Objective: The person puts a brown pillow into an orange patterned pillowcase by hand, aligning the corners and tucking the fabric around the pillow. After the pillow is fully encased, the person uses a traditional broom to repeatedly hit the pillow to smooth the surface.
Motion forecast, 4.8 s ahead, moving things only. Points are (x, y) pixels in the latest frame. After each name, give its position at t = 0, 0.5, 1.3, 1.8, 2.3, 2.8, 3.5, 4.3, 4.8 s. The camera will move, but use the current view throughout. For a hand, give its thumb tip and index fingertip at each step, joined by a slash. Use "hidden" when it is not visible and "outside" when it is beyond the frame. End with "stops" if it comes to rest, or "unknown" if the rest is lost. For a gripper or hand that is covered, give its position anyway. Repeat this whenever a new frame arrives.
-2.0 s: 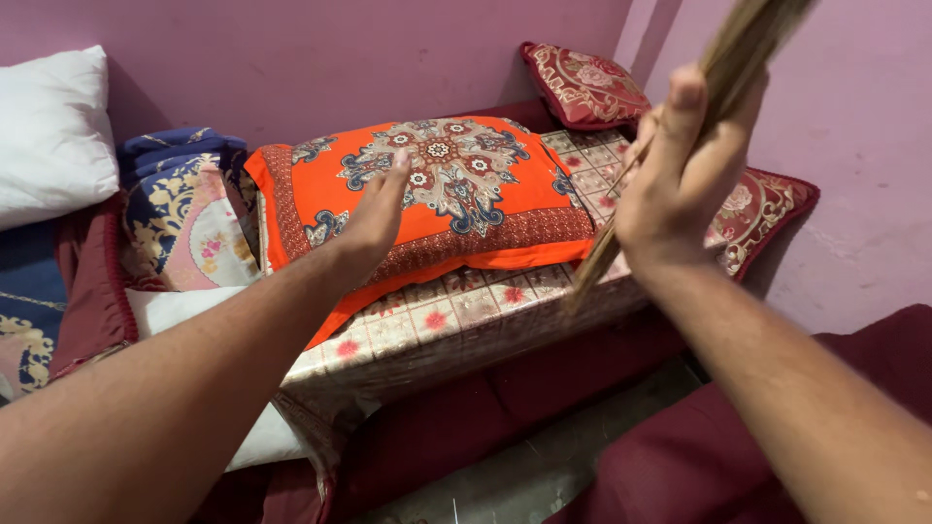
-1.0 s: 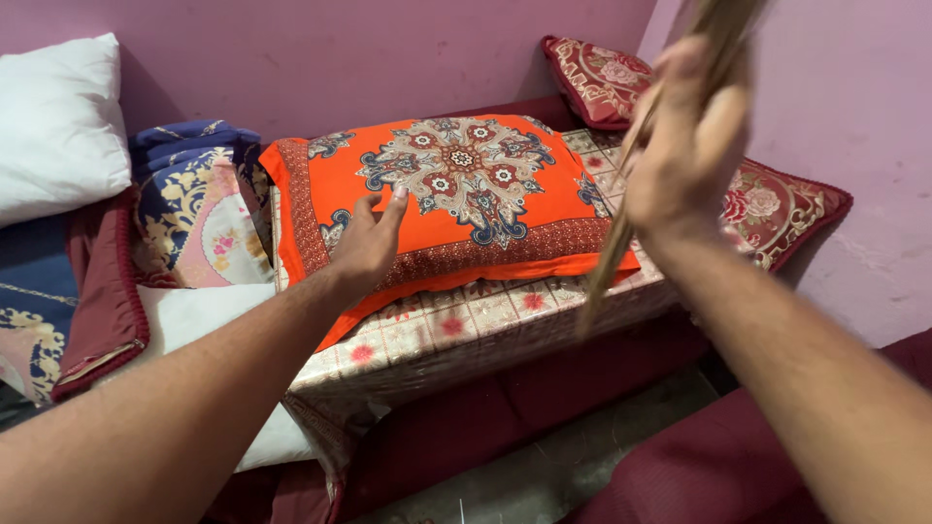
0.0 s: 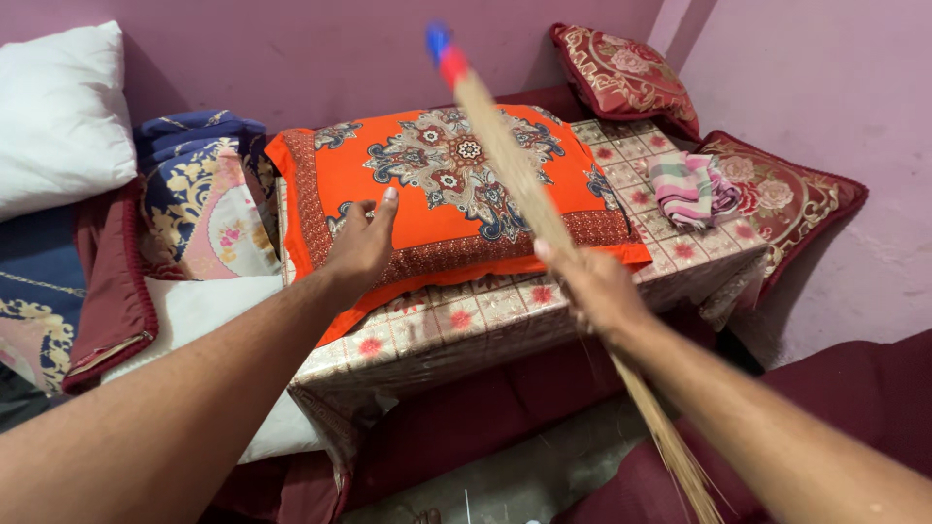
straw stick broom with blue and red handle: (564, 255) (728, 88) (619, 214) (512, 322) (507, 283) (529, 237) (543, 247) (592, 286) (646, 233)
left hand: (389, 194)/(369, 208) (392, 204)/(371, 215) (382, 197)/(359, 206) (331, 189)/(316, 196) (318, 190)/(307, 201) (328, 191)/(312, 199) (368, 176)/(347, 185) (422, 173)/(393, 182) (425, 170)/(396, 183)
right hand: (543, 254)/(557, 281) (705, 66)/(726, 53) (618, 238)/(609, 273) (523, 339)/(536, 352) (518, 308)/(536, 336) (516, 273)/(524, 305) (554, 265)/(563, 305) (600, 306)/(614, 331) (659, 251)/(652, 293)

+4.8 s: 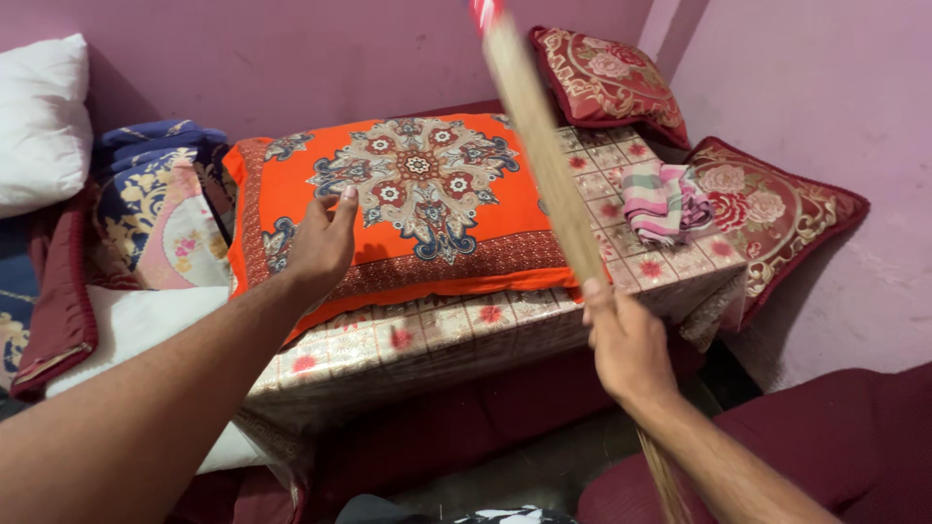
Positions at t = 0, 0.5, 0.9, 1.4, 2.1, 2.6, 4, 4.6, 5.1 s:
straw stick broom with blue and red handle: (584, 262) (564, 324) (573, 312) (645, 171) (545, 244) (511, 223) (474, 299) (523, 179) (527, 291)
left hand: (350, 192)/(332, 203) (371, 193)/(352, 201) (367, 193)/(352, 203) (367, 200)/(350, 209) (350, 203)/(333, 214) (343, 205)/(325, 217) (308, 213)/(301, 228) (318, 219)/(312, 236) (333, 224)/(326, 238)
right hand: (595, 283)/(591, 326) (572, 352)/(585, 376) (587, 339)/(595, 372) (622, 185)/(599, 205) (534, 260)/(545, 271) (502, 263)/(520, 272) (481, 314)/(500, 329) (527, 202)/(519, 244) (540, 298)/(546, 331)

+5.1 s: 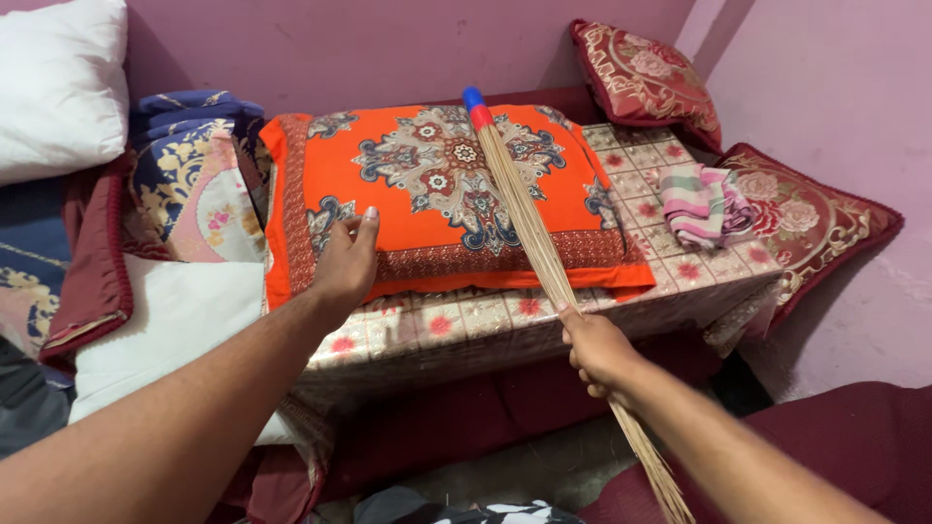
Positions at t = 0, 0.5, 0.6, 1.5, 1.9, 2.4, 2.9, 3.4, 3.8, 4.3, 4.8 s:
straw stick broom with blue and red handle: (558, 291) (573, 260) (607, 213) (577, 277) (643, 162) (522, 309) (606, 196) (536, 291) (533, 295) (528, 288) (533, 285)
left hand: (371, 212)/(359, 226) (369, 209)/(359, 226) (370, 209)/(360, 227) (376, 212)/(366, 229) (374, 213)/(362, 230) (367, 214)/(356, 230) (365, 214)/(354, 232) (383, 217)/(378, 229) (389, 229)/(383, 237) (388, 235)/(382, 244) (386, 241)/(380, 250)
right hand: (571, 299)/(574, 333) (593, 264)/(585, 313) (618, 227)/(602, 276) (590, 288)/(582, 335) (642, 186)/(603, 236) (532, 325)/(538, 367) (614, 217)/(588, 270) (547, 315)/(552, 357) (557, 281)/(527, 342) (519, 289)/(515, 314) (516, 288)/(520, 308)

